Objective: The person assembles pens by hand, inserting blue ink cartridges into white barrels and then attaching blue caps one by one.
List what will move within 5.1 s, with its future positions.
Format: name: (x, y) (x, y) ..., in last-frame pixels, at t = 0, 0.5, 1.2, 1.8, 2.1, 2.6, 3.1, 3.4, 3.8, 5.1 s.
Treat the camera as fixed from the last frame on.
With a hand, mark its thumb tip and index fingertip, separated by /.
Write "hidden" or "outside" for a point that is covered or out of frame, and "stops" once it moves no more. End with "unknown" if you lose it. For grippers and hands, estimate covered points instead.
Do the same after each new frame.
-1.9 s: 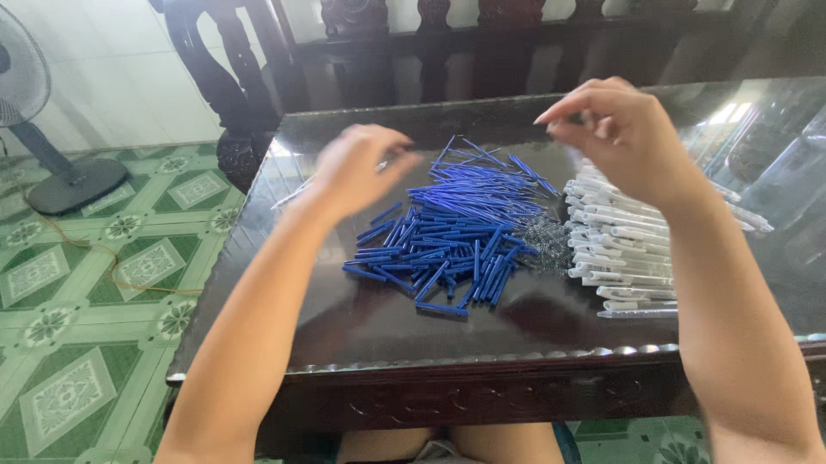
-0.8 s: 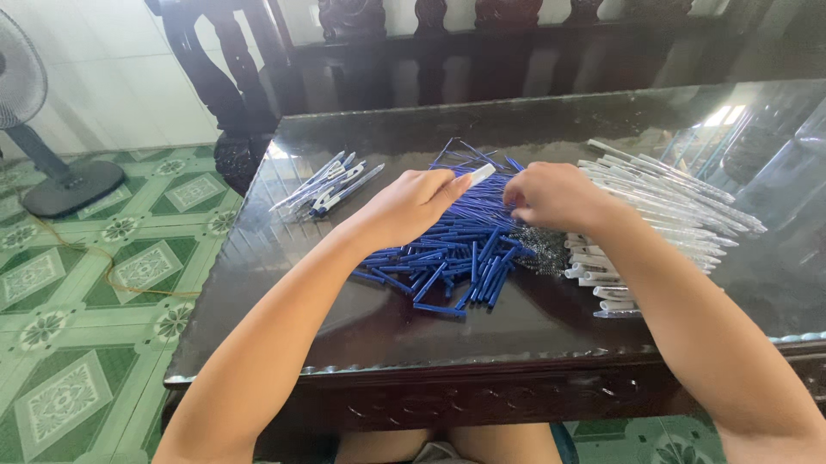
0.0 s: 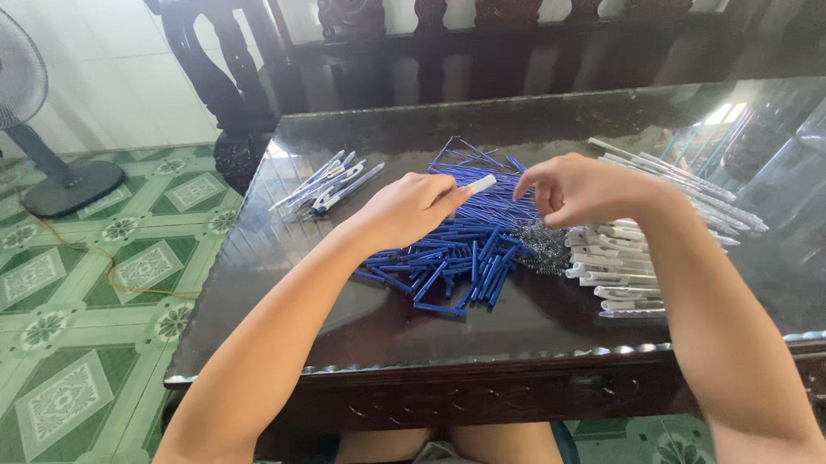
white pen barrel: (465, 192) (464, 196) (463, 186) (463, 182) (461, 185) (464, 185) (454, 180) (428, 183) hidden (442, 178)
blue ink cartridge: hidden hidden hidden hidden (487, 135) (530, 118) (517, 146) (469, 113) (460, 103) (482, 154)
small metal spring: hidden (499, 166) (480, 155) hidden hidden hidden hidden hidden hidden hidden
left hand: (463, 191)/(445, 217) (468, 203)/(468, 198) (471, 193)/(470, 193) (468, 190)/(463, 190) (466, 193)/(460, 190) (468, 194)/(471, 193) (480, 157)/(479, 193) (450, 143)/(467, 151) (447, 128)/(454, 153) (470, 169)/(480, 163)
right hand: (553, 224)/(516, 203) (513, 161)/(505, 132) (486, 165)/(482, 145) (505, 205)/(505, 204) (522, 174)/(517, 167) (494, 165)/(501, 150) (479, 193)/(478, 179) (485, 232)/(473, 213) (484, 259)/(481, 256) (534, 116)/(534, 113)

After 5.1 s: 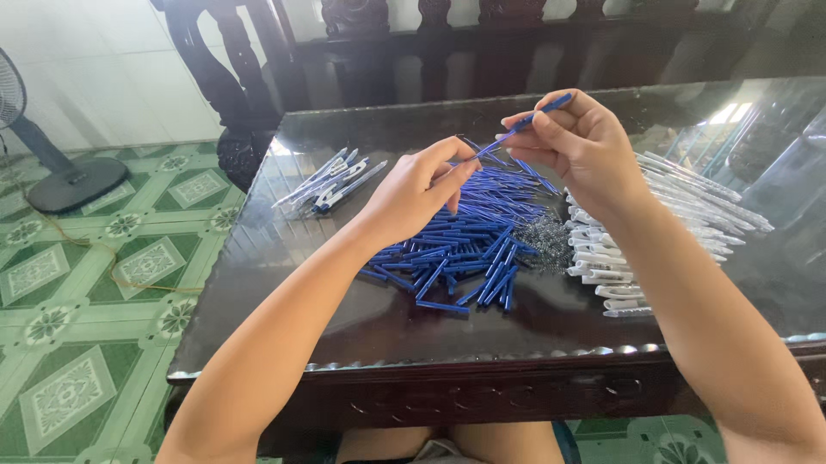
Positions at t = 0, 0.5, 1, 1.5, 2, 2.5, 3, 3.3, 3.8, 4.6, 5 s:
white pen barrel: (443, 177) (442, 173) (444, 174) (439, 173) (440, 174) (440, 202) (385, 160) (335, 162) (334, 167) hidden hidden
blue pen cap: (541, 112) (539, 112) (530, 121) (501, 140) (491, 152) (473, 186) (410, 152) hidden hidden hidden hidden
white pen barrel: hidden hidden hidden hidden hidden hidden hidden hidden hidden (566, 129) (492, 210)
left hand: (471, 168)/(481, 161) (467, 166)/(478, 162) (469, 168)/(477, 164) (463, 171)/(475, 169) (460, 159)/(472, 181) (452, 141)/(479, 165) (397, 162)/(407, 156) (342, 167)/(341, 145) (352, 171)/(346, 154) (416, 170)/(414, 152) (512, 183)/(522, 202)
right hand: (535, 114)/(535, 111) (538, 113)/(538, 110) (522, 123)/(526, 117) (523, 125)/(523, 118) (512, 143)/(496, 138) (473, 185)/(464, 187) (500, 166)/(499, 133) (550, 142)/(548, 133) (589, 191)/(587, 169) (570, 137)/(571, 124) (522, 168)/(522, 141)

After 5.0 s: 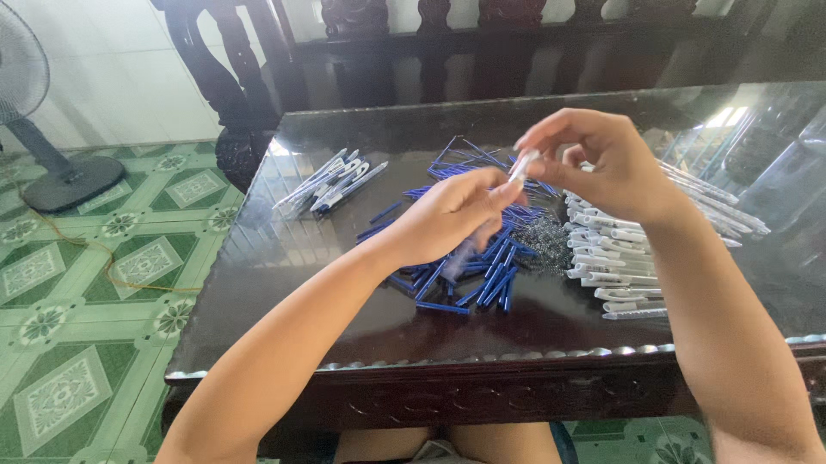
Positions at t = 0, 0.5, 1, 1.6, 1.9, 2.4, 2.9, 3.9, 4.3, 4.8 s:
white pen barrel: (492, 213) (459, 192) (463, 199) (478, 217) (483, 219) (481, 217) (482, 210) (469, 211) (473, 216) (459, 218)
blue ink cartridge: hidden hidden hidden hidden hidden hidden hidden (574, 95) (561, 98) (538, 127)
left hand: (512, 186)/(522, 204) (480, 162)/(485, 186) (485, 170)/(488, 194) (497, 200)/(497, 207) (502, 208)/(501, 207) (500, 203)/(503, 203) (495, 193)/(503, 197) (484, 194)/(485, 200) (489, 205)/(490, 203) (490, 184)/(498, 194)
right hand: (522, 170)/(522, 144) (555, 197)/(537, 201) (559, 203)/(536, 202) (519, 151)/(514, 148) (515, 144)/(514, 141) (517, 141)/(518, 138) (508, 140)/(502, 165) (524, 132)/(531, 124) (523, 128)/(522, 131) (499, 167)/(497, 163)

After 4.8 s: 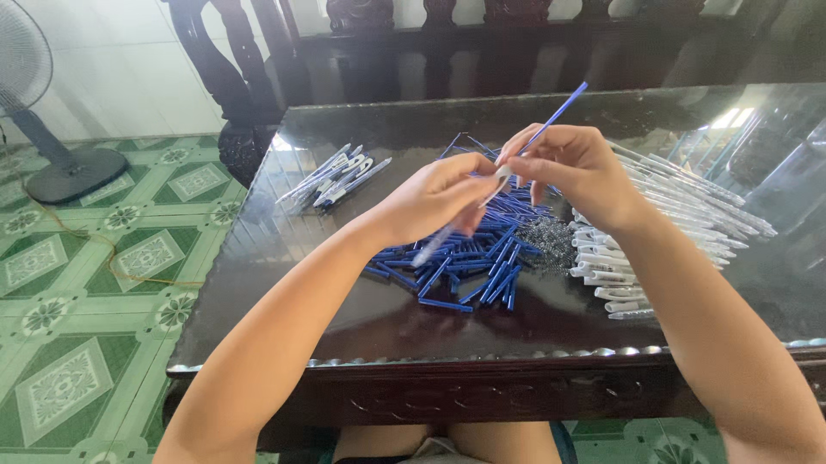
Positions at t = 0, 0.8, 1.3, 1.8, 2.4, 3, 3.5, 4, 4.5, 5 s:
white pen barrel: (465, 215) (408, 188) (415, 200) (426, 170) (456, 175) (453, 175) (457, 176) (468, 192) (475, 193) (351, 128)
blue ink cartridge: (546, 125) (462, 77) (481, 109) (493, 122) (519, 147) (501, 149) hidden hidden hidden hidden
blue pen cap: (447, 304) (447, 304) (437, 315) (480, 212) (573, 107) (547, 122) (528, 134) (498, 168) (421, 135) (370, 114)
left hand: (497, 181)/(504, 192) (439, 104)/(455, 126) (466, 133)/(477, 128) (474, 143)/(473, 159) (497, 169)/(481, 183) (494, 163)/(485, 177) (488, 157)/(492, 177) (481, 143)/(499, 174) (492, 183)/(514, 124) (350, 150)/(354, 140)
right hand: (506, 165)/(505, 161) (454, 294)/(457, 275) (434, 317)/(443, 305) (495, 218)/(468, 214) (585, 99)/(573, 98) (554, 115)/(544, 116) (557, 112)/(547, 107) (493, 163)/(489, 167) (495, 187)/(501, 195) (526, 162)/(533, 141)

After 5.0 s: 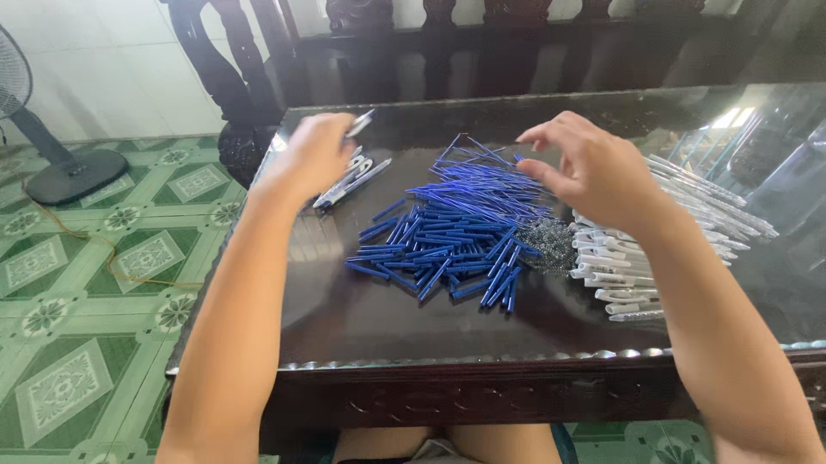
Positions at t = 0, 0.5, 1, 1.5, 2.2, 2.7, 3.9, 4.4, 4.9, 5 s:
white pen barrel: (346, 131) (335, 161) hidden hidden hidden hidden hidden hidden hidden hidden
white pen barrel: hidden hidden hidden (661, 236) (601, 183) (469, 172) (471, 194) (488, 195) stops
left hand: (346, 153)/(349, 143) (346, 178)/(344, 153) (341, 161)/(332, 153) (348, 157)/(338, 147) (453, 181)/(447, 166) (474, 186)/(473, 188) (478, 206)/(476, 202) (501, 220)/(500, 211) stops
right hand: (519, 166)/(527, 144) (540, 158)/(541, 148) (604, 211)/(615, 205) (638, 244)/(632, 236) (597, 197)/(589, 174) (535, 235)/(537, 224) (537, 212)/(518, 200) (532, 209)/(516, 181) stops

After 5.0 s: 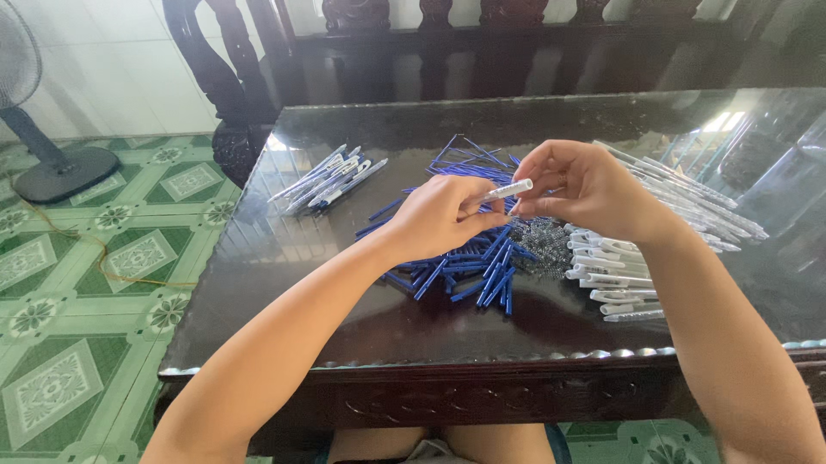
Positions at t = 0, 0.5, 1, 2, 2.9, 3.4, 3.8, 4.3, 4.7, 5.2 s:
white pen barrel: (488, 197) (481, 177) (490, 183) (477, 187) (450, 142) (433, 141) (433, 154) (439, 154) (445, 153) (440, 169)
blue ink cartridge: hidden hidden hidden hidden hidden hidden (483, 112) (526, 74) (504, 82) (490, 118)
small metal spring: (514, 210) (512, 202) (514, 192) (522, 175) hidden hidden hidden hidden hidden hidden
left hand: (499, 218)/(499, 212) (496, 189)/(495, 186) (498, 188)/(502, 196) (496, 191)/(476, 189) (475, 142)/(463, 166) (455, 139)/(435, 168) (450, 153)/(441, 172) (461, 149)/(434, 181) (469, 137)/(478, 163) (455, 121)/(472, 135)
right hand: (526, 213)/(516, 184) (525, 207)/(515, 164) (515, 199)/(521, 150) (537, 180)/(523, 185) (497, 183)/(504, 175) (501, 189)/(500, 197) (494, 142)/(493, 135) (517, 84)/(531, 79) (466, 119)/(471, 116) (450, 157)/(455, 134)

